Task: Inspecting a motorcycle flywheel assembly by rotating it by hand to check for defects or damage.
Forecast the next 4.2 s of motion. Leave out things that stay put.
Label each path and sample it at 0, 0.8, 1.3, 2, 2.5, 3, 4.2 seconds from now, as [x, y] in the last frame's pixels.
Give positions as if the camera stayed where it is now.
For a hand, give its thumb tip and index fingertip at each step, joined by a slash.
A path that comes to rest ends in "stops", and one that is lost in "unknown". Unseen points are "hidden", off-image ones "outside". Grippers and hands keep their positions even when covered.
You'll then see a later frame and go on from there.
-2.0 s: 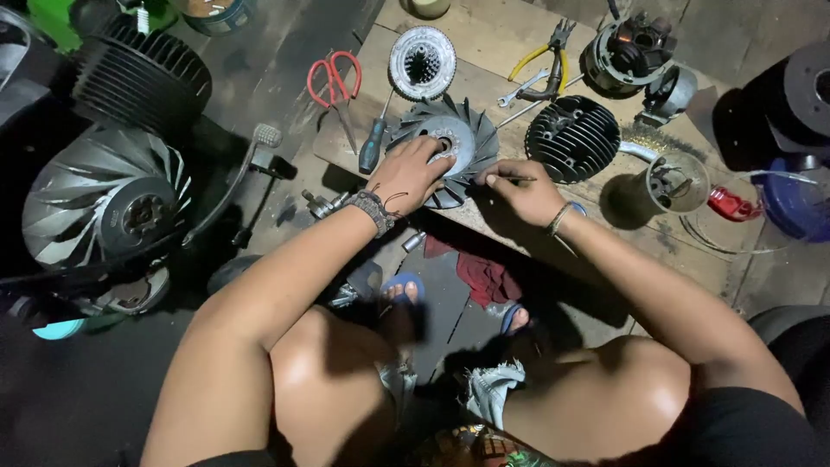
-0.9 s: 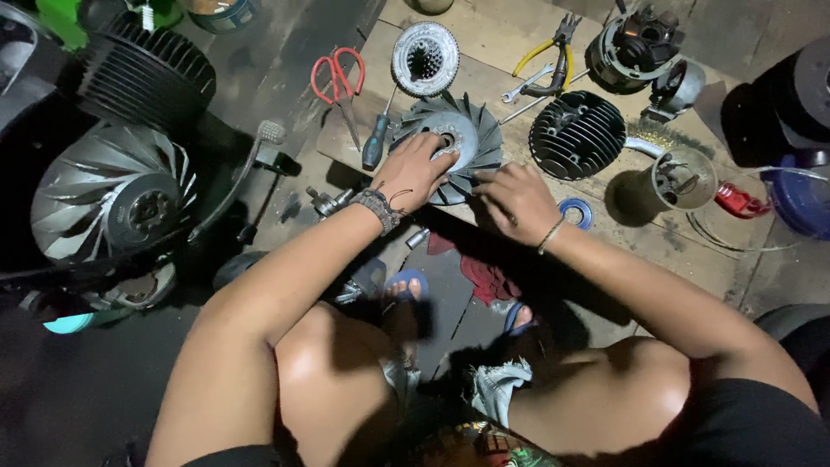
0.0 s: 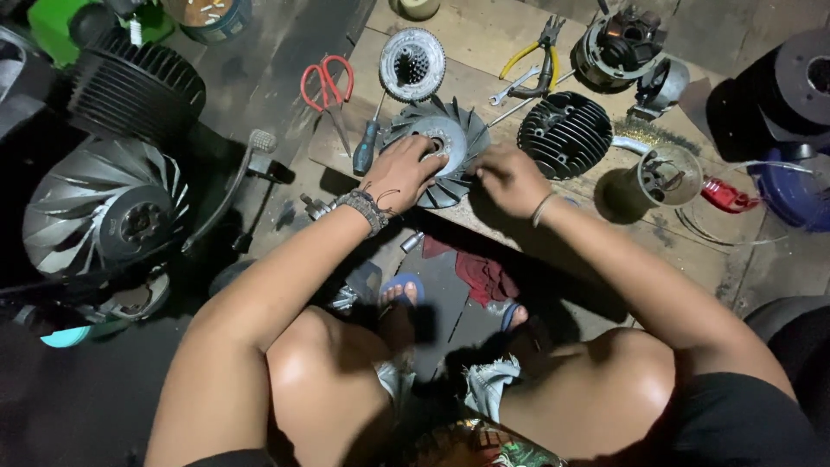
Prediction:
thin metal hand tool: hidden [495, 177] [489, 196] hidden hidden [446, 196] hidden
left hand: [434, 180]/[440, 163] [464, 174]/[443, 126] [449, 168]/[447, 129] [434, 171]/[452, 130] [432, 175]/[446, 134] stops
right hand: [478, 173]/[469, 170] [508, 177]/[495, 178] [511, 187]/[491, 173] [472, 186]/[472, 165] [455, 197]/[460, 179] [446, 212]/[453, 194] [453, 190]/[449, 179]

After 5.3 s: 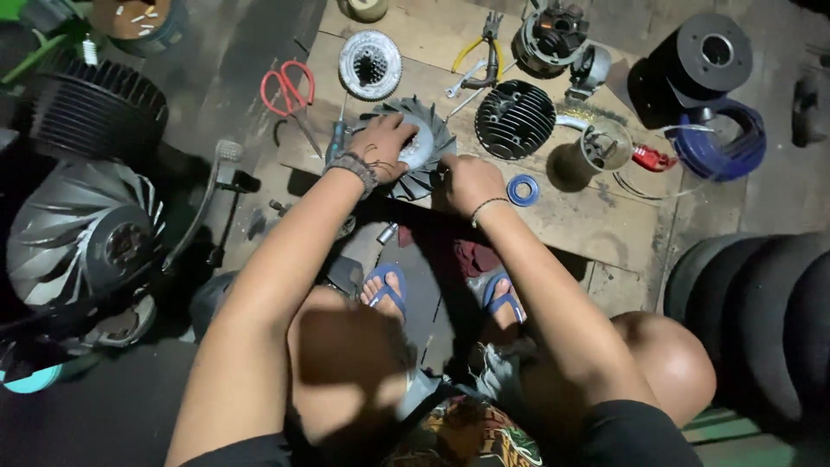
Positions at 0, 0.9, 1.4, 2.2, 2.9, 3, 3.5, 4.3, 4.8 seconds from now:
thin metal hand tool: hidden [448, 182] [449, 177] [450, 168] [444, 176] [440, 177] [452, 154] [447, 173] hidden
left hand: [408, 166]/[416, 129] [408, 168]/[417, 134] [406, 167]/[418, 133] [402, 170]/[420, 137] [402, 171]/[422, 135] [410, 163]/[422, 127] [421, 168]/[423, 138] [416, 169]/[422, 140] [426, 164]/[415, 126]
right hand: [452, 178]/[446, 172] [456, 186]/[451, 177] [424, 167]/[424, 169] [465, 176]/[457, 167] [454, 180]/[449, 173] [447, 188]/[443, 178] [468, 166]/[461, 150] [458, 185]/[453, 178] [471, 162]/[462, 142]

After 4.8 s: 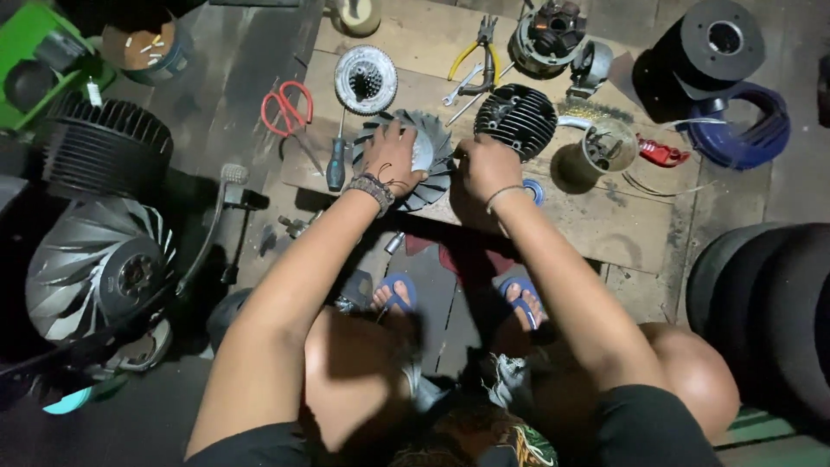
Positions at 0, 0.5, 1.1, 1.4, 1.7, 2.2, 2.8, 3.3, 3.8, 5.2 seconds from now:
grey finned flywheel: [403, 157] [403, 154] [402, 155] [406, 156] [403, 156] [402, 156] [400, 153] [401, 151] [406, 159] [412, 172]
thin metal hand tool: hidden hidden hidden [446, 182] hidden hidden hidden hidden [451, 163] hidden
left hand: [425, 174]/[412, 137] [422, 176]/[419, 134] [422, 177]/[418, 136] [422, 178]/[417, 134] [422, 176]/[417, 134] [421, 177]/[416, 133] [423, 175]/[412, 133] [424, 172]/[413, 131] [417, 155]/[403, 120] [406, 184]/[396, 162]
right hand: [470, 169]/[460, 149] [465, 166]/[459, 158] [456, 180]/[452, 168] [460, 186]/[454, 180] [462, 169]/[452, 161] [430, 199]/[428, 191] [450, 169]/[445, 169] [426, 171]/[423, 175] [445, 164]/[442, 161] [519, 187]/[528, 192]

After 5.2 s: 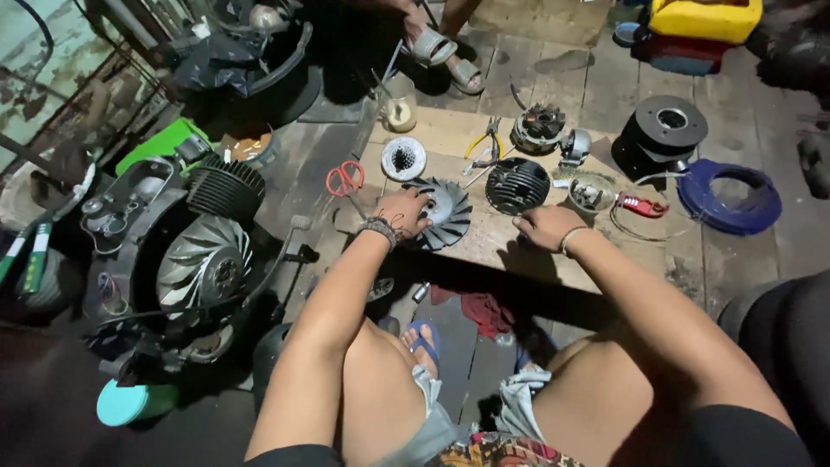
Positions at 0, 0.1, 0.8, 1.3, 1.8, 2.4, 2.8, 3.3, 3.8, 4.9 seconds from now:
left hand: [430, 221]/[423, 206] [430, 223]/[423, 208] [436, 242]/[436, 224] [458, 247]/[458, 227] [453, 249]/[448, 229] [452, 250]/[452, 227] [442, 250]/[442, 229] [410, 250]/[404, 233] [392, 263]/[387, 246] [375, 253]/[367, 234]
right hand: [517, 220]/[527, 229] [513, 223]/[525, 231] [504, 235]/[518, 234] [504, 233]/[516, 234] [486, 227]/[500, 224] [494, 225]/[506, 220] [478, 221]/[477, 220] [445, 216]/[455, 213] [439, 211]/[440, 208] [453, 206]/[459, 200]

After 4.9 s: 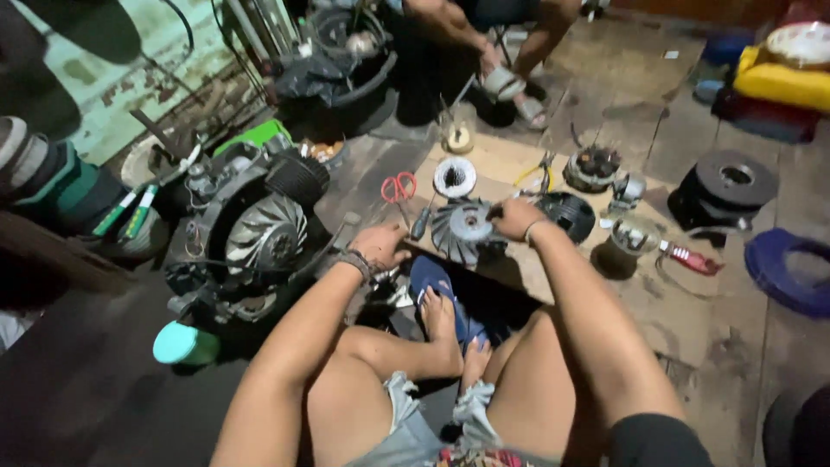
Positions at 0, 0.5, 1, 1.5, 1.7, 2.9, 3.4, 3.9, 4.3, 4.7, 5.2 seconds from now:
thin metal hand tool: hidden [526, 207] [521, 208] [534, 199] [520, 196] hidden [530, 221] [518, 234] [489, 240] [503, 242] [522, 246]
left hand: [409, 255]/[404, 237] [391, 257]/[393, 237] [400, 256]/[402, 236] [399, 252]/[396, 234] [424, 252]/[429, 227] [477, 240]/[479, 215] [463, 242]/[476, 219] [457, 238]/[474, 220] [467, 239]/[473, 220] stops
right hand: [488, 224]/[496, 220] [527, 218]/[535, 211] [522, 221]/[532, 221] [539, 207]/[546, 202] [527, 213]/[522, 209] [497, 226]/[496, 216] [522, 223]/[517, 217] [511, 232]/[506, 228] [492, 252]/[487, 241] [507, 229]/[508, 231] [517, 244]/[511, 238]

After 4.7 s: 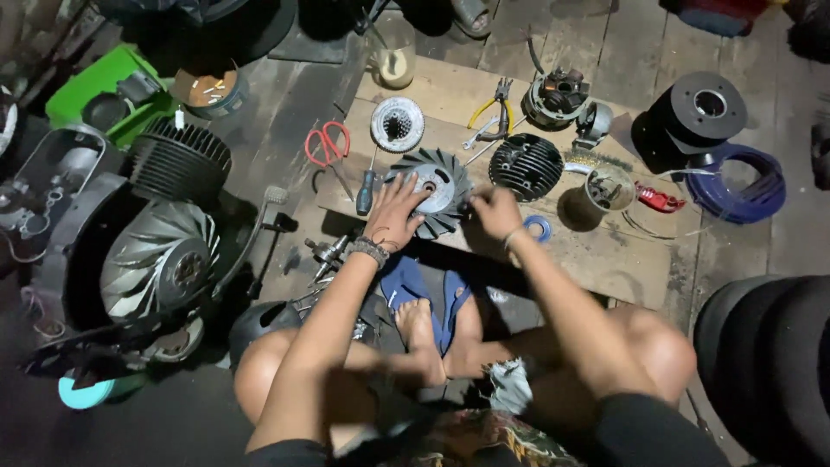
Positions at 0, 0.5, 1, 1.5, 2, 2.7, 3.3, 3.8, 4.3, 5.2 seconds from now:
thin metal hand tool: [468, 220] [490, 221] [488, 224] [485, 227] [472, 216] hidden hidden hidden [481, 228] hidden
left hand: [423, 218]/[430, 193] [428, 224]/[433, 199] [442, 231]/[437, 202] [461, 238]/[438, 202] [433, 239]/[432, 206] [442, 243]/[431, 206] [453, 230]/[432, 200] [442, 233]/[439, 195] stops
right hand: [470, 199]/[470, 199] [485, 219]/[477, 213] [462, 227]/[454, 219] [480, 240]/[474, 229] [478, 217]/[468, 212] [461, 232]/[452, 218] [462, 219]/[455, 217] [475, 208]/[467, 204] [484, 231]/[479, 222] [461, 230]/[449, 224]

